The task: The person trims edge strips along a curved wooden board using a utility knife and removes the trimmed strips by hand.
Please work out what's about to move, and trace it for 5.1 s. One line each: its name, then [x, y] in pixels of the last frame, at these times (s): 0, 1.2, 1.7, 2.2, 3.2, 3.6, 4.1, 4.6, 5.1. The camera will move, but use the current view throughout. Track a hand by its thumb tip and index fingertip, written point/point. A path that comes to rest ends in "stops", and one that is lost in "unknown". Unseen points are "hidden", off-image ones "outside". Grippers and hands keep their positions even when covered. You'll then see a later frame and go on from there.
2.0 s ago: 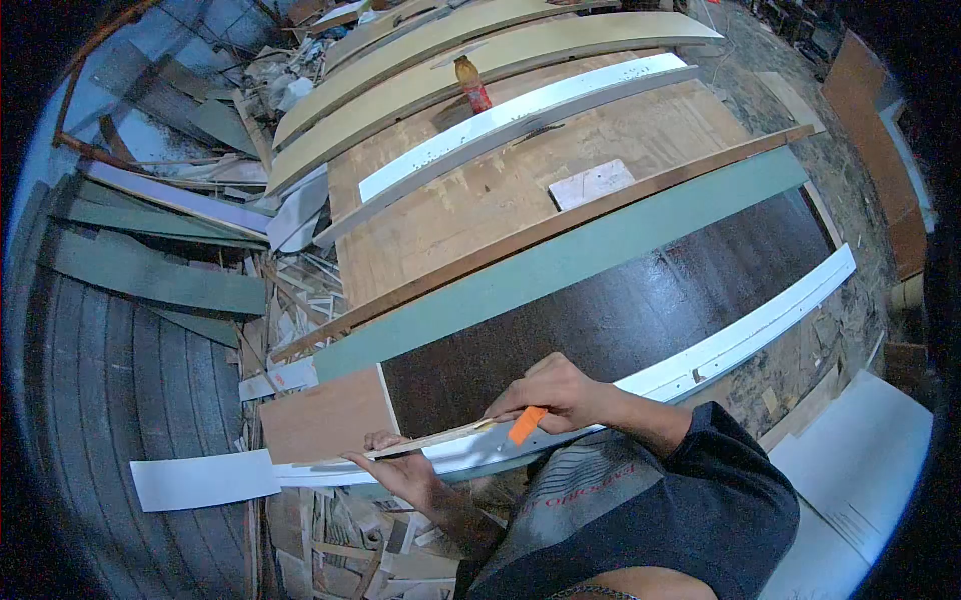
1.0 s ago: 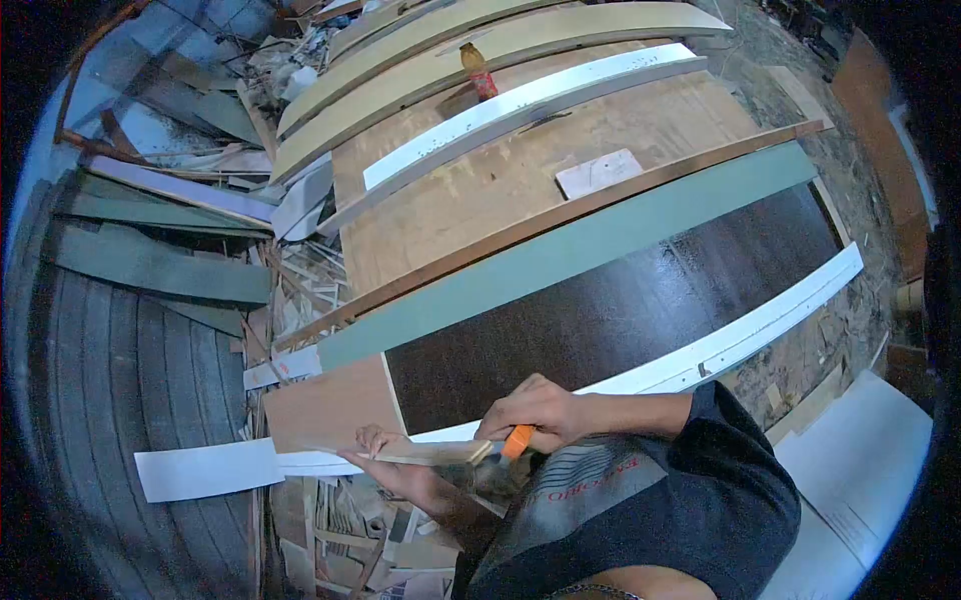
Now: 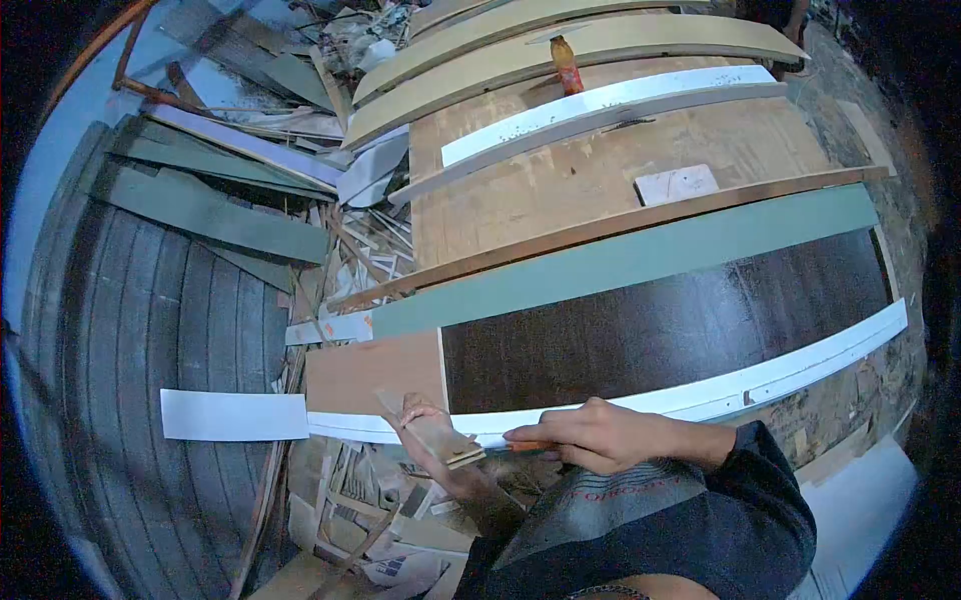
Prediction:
thin wooden strip: [420, 424] [405, 402] [405, 391] [410, 397] [368, 418] [365, 425] [352, 444] [343, 442] [358, 471]
orange utility knife: [522, 446] [440, 481] [398, 501] [397, 506] [469, 467] [484, 466] [495, 465] [504, 435] [495, 414]
left hand: [381, 412]/[403, 416] [384, 377]/[392, 375] [397, 342]/[411, 342] [408, 343]/[425, 344] [321, 409]/[336, 402] [312, 419]/[329, 411] [292, 447]/[310, 426] [298, 458]/[300, 422] [315, 498]/[300, 460]
right hand: [562, 451]/[517, 435] [473, 490]/[407, 467] [435, 502]/[365, 491] [435, 509]/[366, 498] [496, 474]/[435, 447] [512, 472]/[455, 451] [518, 473]/[465, 452] [523, 441]/[479, 420] [516, 426]/[475, 394]

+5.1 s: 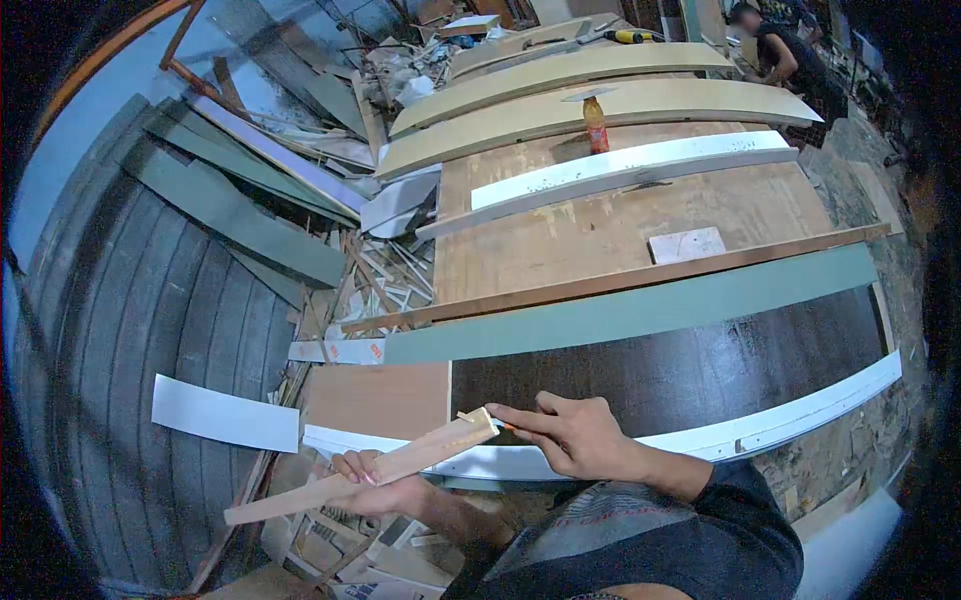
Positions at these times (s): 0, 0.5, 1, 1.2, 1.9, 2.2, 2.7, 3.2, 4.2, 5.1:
thin wooden strip: [365, 475] [442, 441] [551, 436] [556, 436] [579, 440] [586, 437] [583, 437] [579, 434] stops
orange utility knife: [510, 427] [592, 425] [695, 434] [704, 431] [706, 427] [701, 428] [703, 420] [700, 415] [708, 410] [705, 409]
left hand: [318, 495]/[308, 457] [437, 445]/[451, 424] [470, 435]/[451, 439] [445, 435]/[419, 433] [468, 442]/[462, 438] [474, 439]/[464, 438] [471, 439]/[456, 435] [466, 435]/[453, 433] [463, 439]/[442, 429] [458, 439]/[444, 431]
right hand: [527, 441]/[495, 408] [577, 450]/[573, 412] [696, 433]/[682, 421] [708, 432]/[691, 421] [711, 434]/[701, 419] [706, 432]/[698, 418] [698, 429]/[702, 420] [694, 425]/[703, 419] [698, 426]/[714, 409] [695, 422]/[717, 413]

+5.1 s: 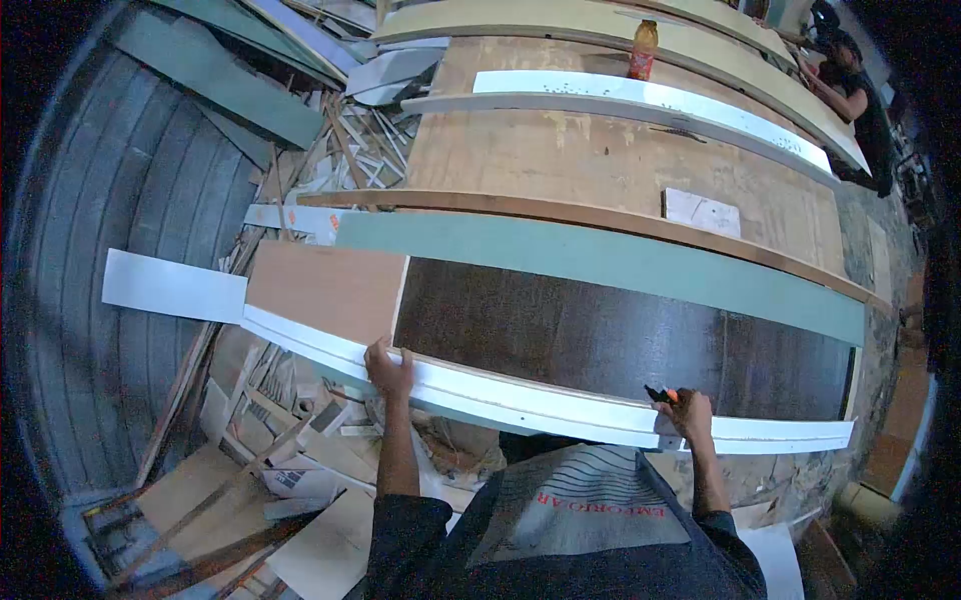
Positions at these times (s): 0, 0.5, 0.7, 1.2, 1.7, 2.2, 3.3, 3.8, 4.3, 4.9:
thin wooden strip: [529, 381] [534, 386] [531, 384] [516, 378] [477, 373] [494, 372] [489, 376] [497, 380] [502, 379] [526, 381]
orange utility knife: [670, 394] [668, 397] [669, 394] [448, 331] [406, 336] [397, 342] [400, 350] [407, 350] [476, 368] [624, 397]
left hand: [401, 351]/[388, 339] [445, 401]/[429, 361] [440, 406]/[425, 357] [436, 404]/[423, 355] [435, 400]/[421, 358] [432, 394]/[418, 360] [437, 402]/[419, 367] [437, 401]/[418, 369] [441, 401]/[422, 359] [439, 408]/[424, 361]
right hand: [656, 405]/[680, 404] [658, 407]/[677, 406] [655, 406]/[675, 400] [443, 341]/[446, 347] [419, 345]/[410, 329] [409, 346]/[398, 338] [406, 355]/[412, 352] [413, 357]/[418, 352] [490, 379]/[493, 374] [639, 405]/[638, 398]

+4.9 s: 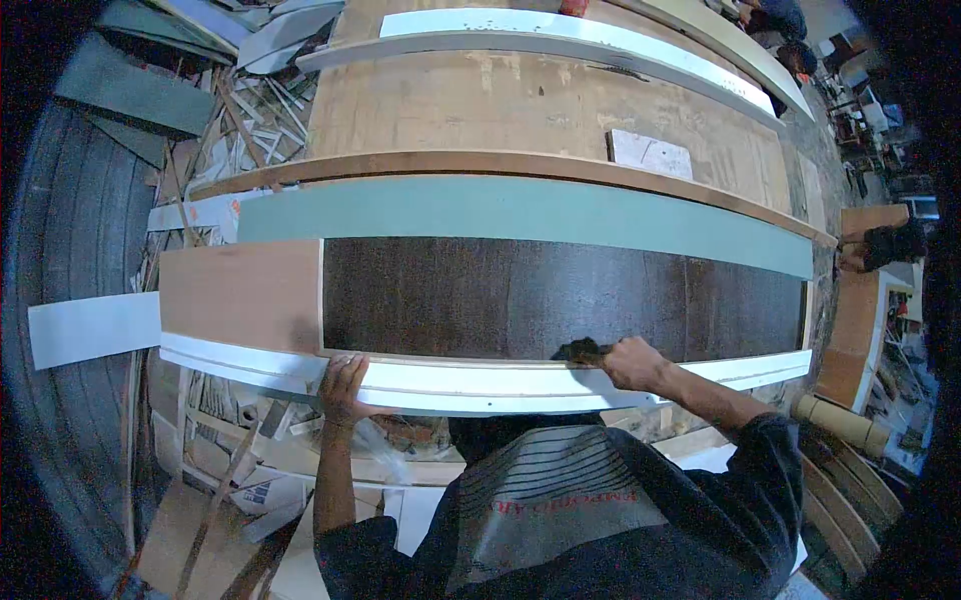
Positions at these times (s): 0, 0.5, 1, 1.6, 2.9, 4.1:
thin wooden strip: [483, 360] [460, 367] [449, 367] [467, 368] [462, 361] [495, 363]
orange utility knife: [595, 361] [380, 337] [332, 346] [427, 359] [346, 348] [554, 365]
right hand: [614, 368]/[610, 360] [413, 352]/[383, 324] [348, 355]/[327, 341] [450, 369]/[455, 365] [367, 354]/[370, 349] [577, 376]/[574, 372]

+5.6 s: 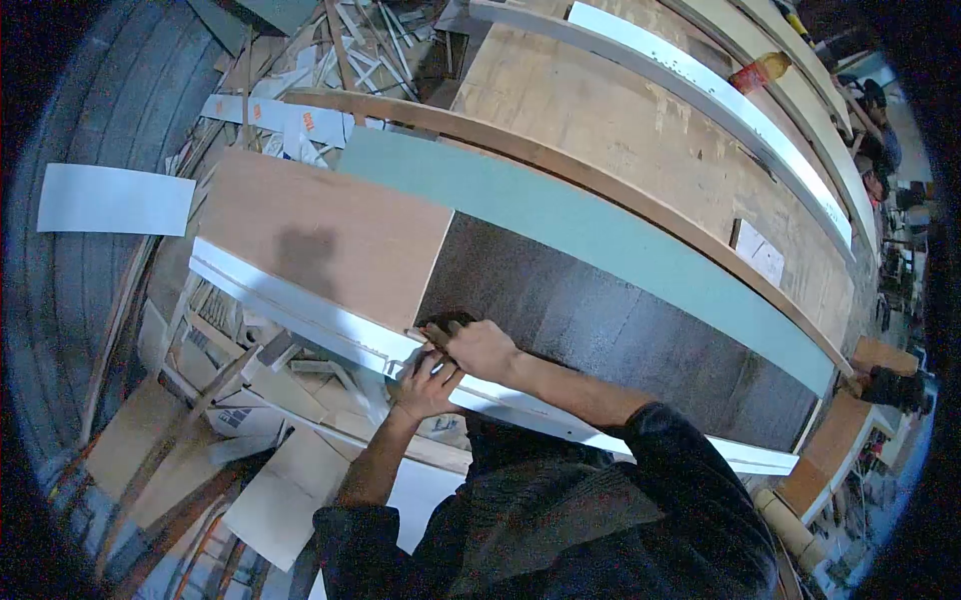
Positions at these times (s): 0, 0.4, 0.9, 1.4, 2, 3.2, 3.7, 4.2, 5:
thin wooden strip: [559, 394] [562, 394] [573, 389] [567, 387] [557, 389] [576, 389] [581, 392] [557, 388] [571, 391]
orange utility knife: [435, 339] [540, 383] [677, 424] [625, 361] [440, 336] [683, 428] [612, 367] [441, 337] [598, 400]
left hand: [470, 398]/[459, 365] [472, 413]/[464, 357] [443, 409]/[450, 352] [456, 408]/[450, 356] [472, 401]/[462, 366] [449, 405]/[454, 354] [472, 414]/[461, 362] [472, 400]/[464, 365] [467, 416]/[457, 357]
right hand: [450, 355]/[432, 325] [557, 397]/[559, 392] [688, 438]/[689, 436] [651, 388]/[636, 354] [457, 352]/[432, 321] [698, 442]/[696, 437] [644, 397]/[623, 371] [456, 354]/[434, 323] [615, 413]/[617, 411]

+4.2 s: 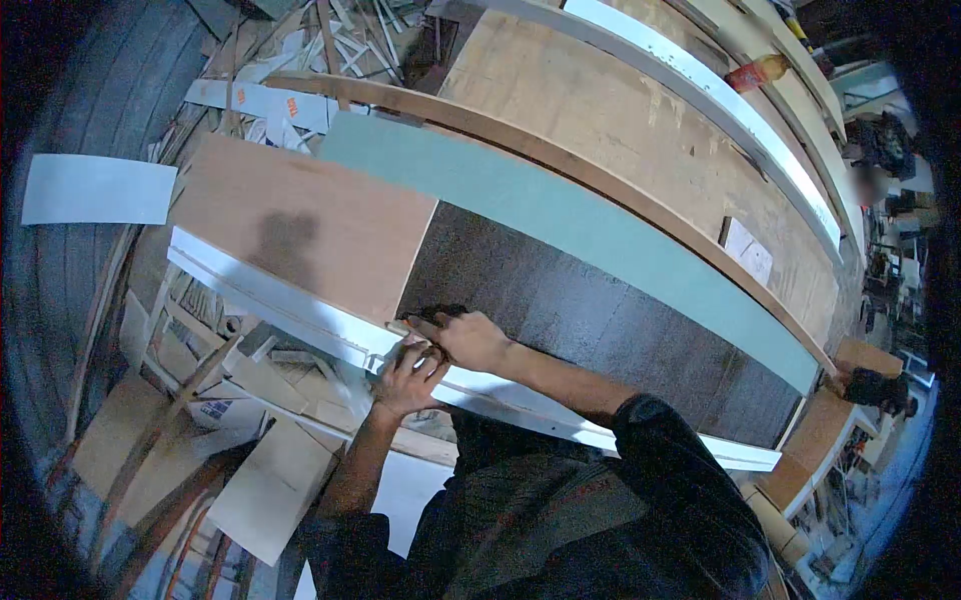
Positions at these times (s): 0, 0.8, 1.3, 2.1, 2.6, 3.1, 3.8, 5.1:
thin wooden strip: [541, 384] [555, 386] [559, 382] [534, 389] [538, 387] [561, 383] [617, 407] [663, 396]
orange utility knife: [422, 331] [582, 397] [655, 417] [426, 336] [438, 347] [671, 422] [679, 426] [717, 399]
left hand: [454, 396]/[445, 360] [449, 411]/[439, 351] [429, 400]/[434, 346] [456, 405]/[442, 362] [460, 406]/[441, 361] [435, 401]/[433, 349] [571, 404]/[578, 383] [611, 385]/[607, 378]
right hand: [438, 349]/[415, 317] [599, 411]/[602, 408] [675, 433]/[659, 418] [442, 351]/[418, 320] [456, 360]/[450, 346] [682, 436]/[679, 428] [679, 437]/[685, 425] [717, 412]/[717, 405]

